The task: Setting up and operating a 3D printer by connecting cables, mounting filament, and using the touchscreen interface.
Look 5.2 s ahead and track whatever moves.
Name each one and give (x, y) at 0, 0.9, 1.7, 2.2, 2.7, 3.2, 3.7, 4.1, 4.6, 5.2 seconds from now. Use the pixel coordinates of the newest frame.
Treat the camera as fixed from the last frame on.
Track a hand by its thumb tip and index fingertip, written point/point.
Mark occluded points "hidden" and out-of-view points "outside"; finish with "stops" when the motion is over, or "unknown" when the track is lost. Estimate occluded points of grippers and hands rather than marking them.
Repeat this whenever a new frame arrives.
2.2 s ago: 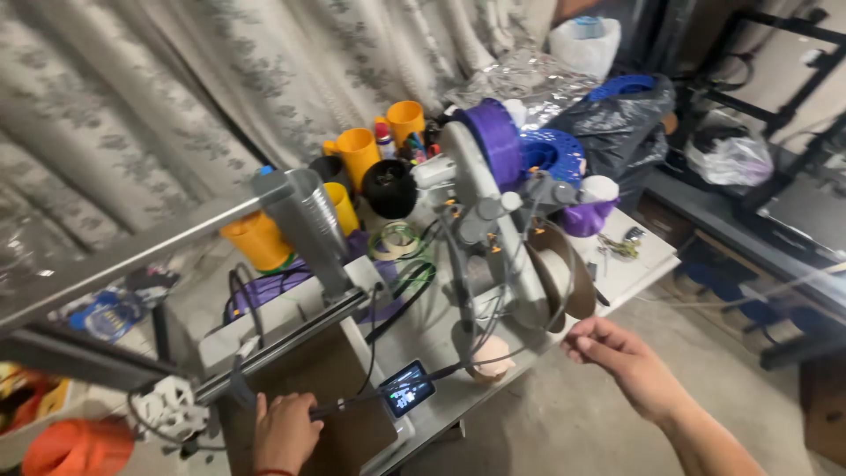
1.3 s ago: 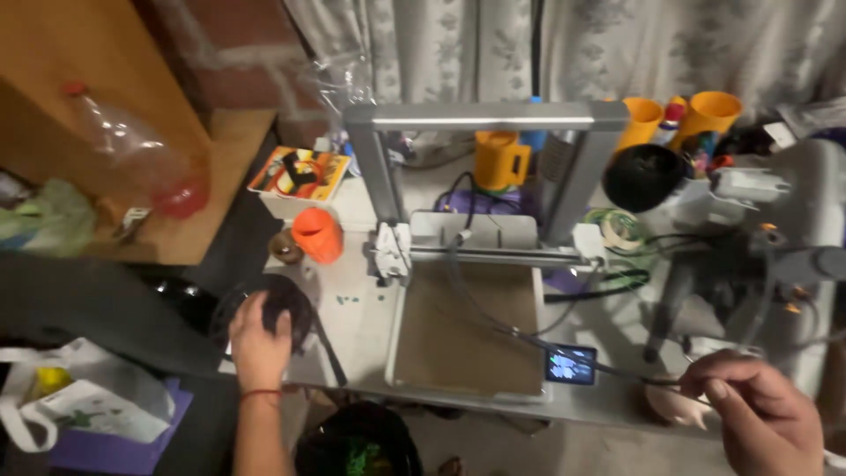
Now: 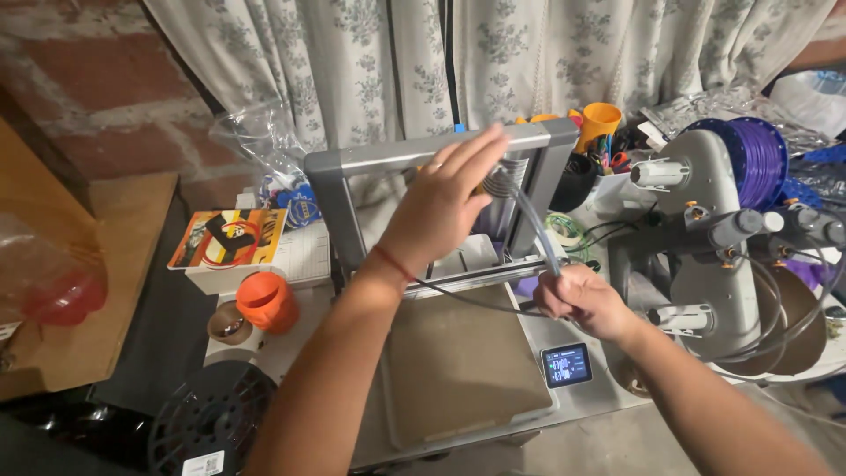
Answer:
grey filament tube bundle with white connector: (542, 241) (501, 228) (440, 254) (438, 270) (455, 228) (436, 270) (462, 221) (454, 270) (441, 263) (432, 271)
black printer cable: (469, 300) (469, 300) (469, 300) (469, 300) (403, 262) (391, 252) (408, 265) (419, 267) (386, 278) (386, 278)
left hand: (487, 198)/(508, 140) (428, 218)/(429, 214) (352, 296)/(356, 285) (372, 292)/(371, 281) (361, 260)/(360, 240) (356, 249)/(357, 230) (371, 260)/(371, 242) (372, 253)/(373, 243) (362, 281)/(369, 267) (372, 291)/(370, 281)
right hand: (558, 276)/(553, 314) (495, 225)/(485, 218) (427, 246)/(421, 254) (423, 263)/(410, 273) (456, 228)/(433, 221) (429, 271)/(425, 283) (458, 216)/(439, 214) (444, 264)/(432, 272) (431, 257)/(428, 270) (410, 265)/(408, 282)

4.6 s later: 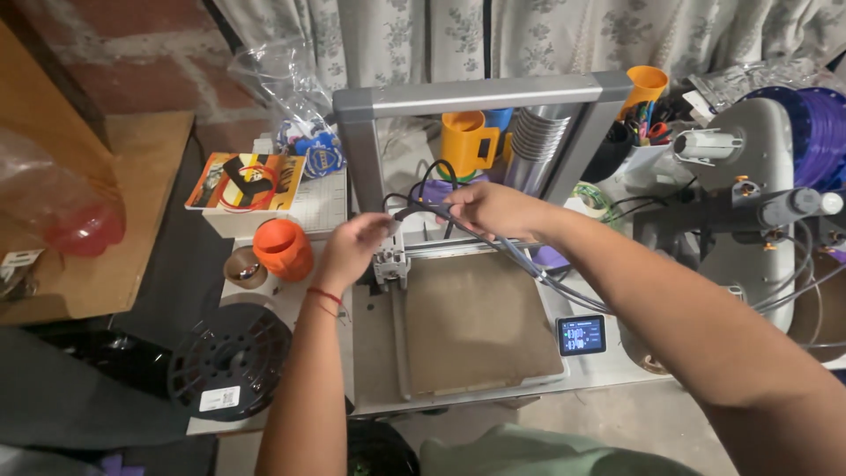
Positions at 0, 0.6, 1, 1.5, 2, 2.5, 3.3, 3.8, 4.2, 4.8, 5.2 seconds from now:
grey filament tube bundle with white connector: (469, 222) (458, 230) (456, 221) (452, 221) (447, 208) (443, 221) (449, 207) (443, 201) (442, 229) stops
left hand: (384, 235)/(392, 221) (393, 246)/(391, 236) (390, 246)/(391, 235) (391, 244)/(390, 234) (392, 235)/(390, 226) (390, 246)/(389, 229) (398, 253)/(392, 248) (394, 240)/(389, 238) (387, 254)/(389, 240) (394, 265)/(395, 238) (395, 266)/(396, 237)
right hand: (460, 215)/(456, 228) (438, 221)/(434, 239) (437, 217)/(430, 231) (435, 214)/(422, 224) (423, 195)/(414, 199) (423, 215)/(414, 221) (434, 207)/(424, 221) (443, 200)/(443, 213) (434, 229)/(432, 239) stops

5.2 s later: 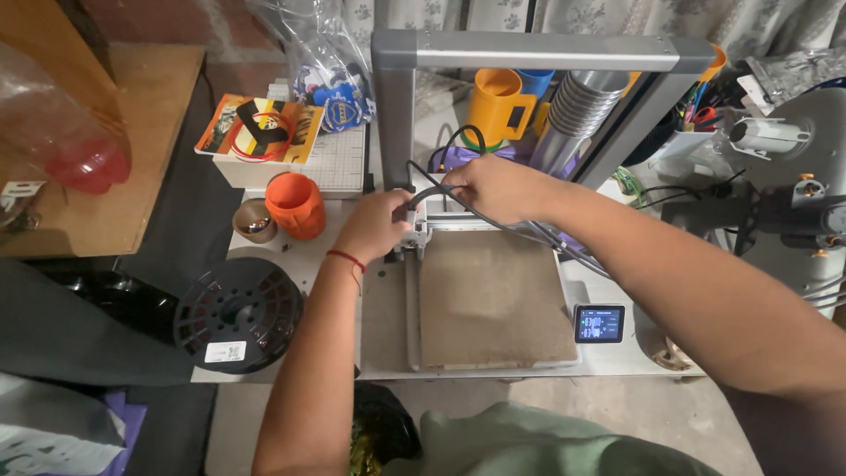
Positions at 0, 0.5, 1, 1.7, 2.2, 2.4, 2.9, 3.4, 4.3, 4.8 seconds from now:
grey filament tube bundle with white connector: (471, 196) (469, 191) (470, 179) (468, 193) (427, 194) (421, 193) (420, 194) (421, 193) (430, 190) (460, 166)
left hand: (410, 232)/(414, 201) (412, 224)/(413, 200) (411, 213)/(414, 194) (411, 216)/(414, 197) (412, 218)/(405, 203) (407, 217)/(405, 205) (402, 217)/(410, 201) (404, 216)/(405, 203) (407, 206)/(408, 192) (414, 197)/(416, 182)
right hand: (458, 191)/(457, 202) (458, 189)/(458, 197) (461, 177)/(457, 189) (457, 193)/(453, 196) (445, 193)/(453, 197) (448, 189)/(462, 202) (452, 191)/(465, 203) (452, 187)/(466, 199) (450, 192)/(457, 200) (463, 164)/(461, 174)

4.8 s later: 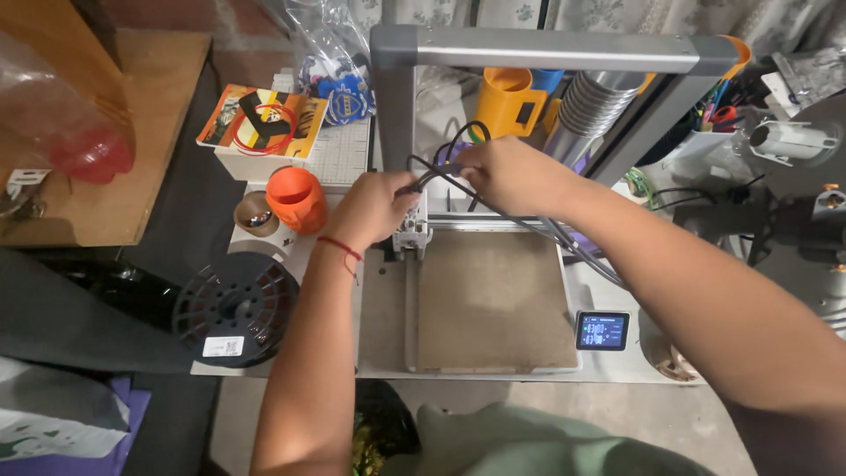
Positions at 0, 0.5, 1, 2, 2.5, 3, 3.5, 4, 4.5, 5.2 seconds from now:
grey filament tube bundle with white connector: (465, 173) (466, 178) (463, 177) (444, 187) (449, 175) (508, 168) (534, 159) (563, 196) (564, 190) (566, 188)
left hand: (417, 204)/(419, 188) (412, 205)/(417, 197) (411, 204)/(415, 194) (406, 214)/(411, 200) (412, 211)/(414, 193) (440, 200)/(445, 195) (466, 200)/(479, 191) (477, 204)/(493, 193) (479, 195)/(487, 187) (483, 193)/(488, 187)
right hand: (468, 171)/(466, 180) (464, 180)/(465, 189) (462, 182)/(461, 192) (460, 194)/(455, 198) (466, 188)/(458, 198) (494, 161)/(482, 167) (516, 154)/(501, 156) (460, 307)/(456, 265) (459, 306)/(456, 251) (469, 298)/(462, 242)

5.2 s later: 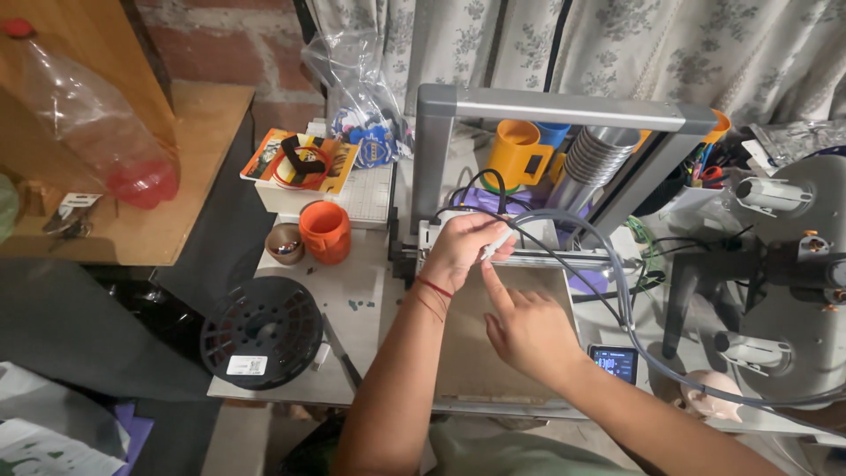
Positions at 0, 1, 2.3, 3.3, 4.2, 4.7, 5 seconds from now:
grey filament tube bundle with white connector: (579, 222) (556, 226) (467, 220) (462, 219) stops
left hand: (505, 225)/(509, 221) (493, 234)/(492, 220) (444, 245)/(448, 224) (436, 244)/(444, 223) (439, 255)/(439, 226) (433, 252)/(439, 223) (431, 253)/(440, 223)
right hand: (491, 320)/(486, 267) (530, 219)/(529, 225) (467, 224)/(473, 228) stops

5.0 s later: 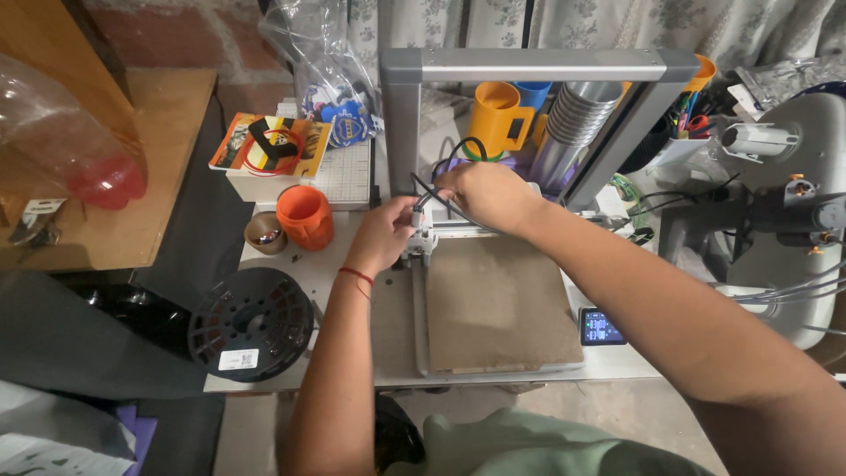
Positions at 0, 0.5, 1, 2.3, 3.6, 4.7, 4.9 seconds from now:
grey filament tube bundle with white connector: (435, 192) (435, 192) (436, 191) (455, 178) (440, 198) (434, 202) (433, 200)
right hand: (440, 195)/(447, 197) (438, 194)/(443, 195) (438, 195)/(448, 195) (456, 177)/(456, 183) (447, 203)/(450, 208) stops

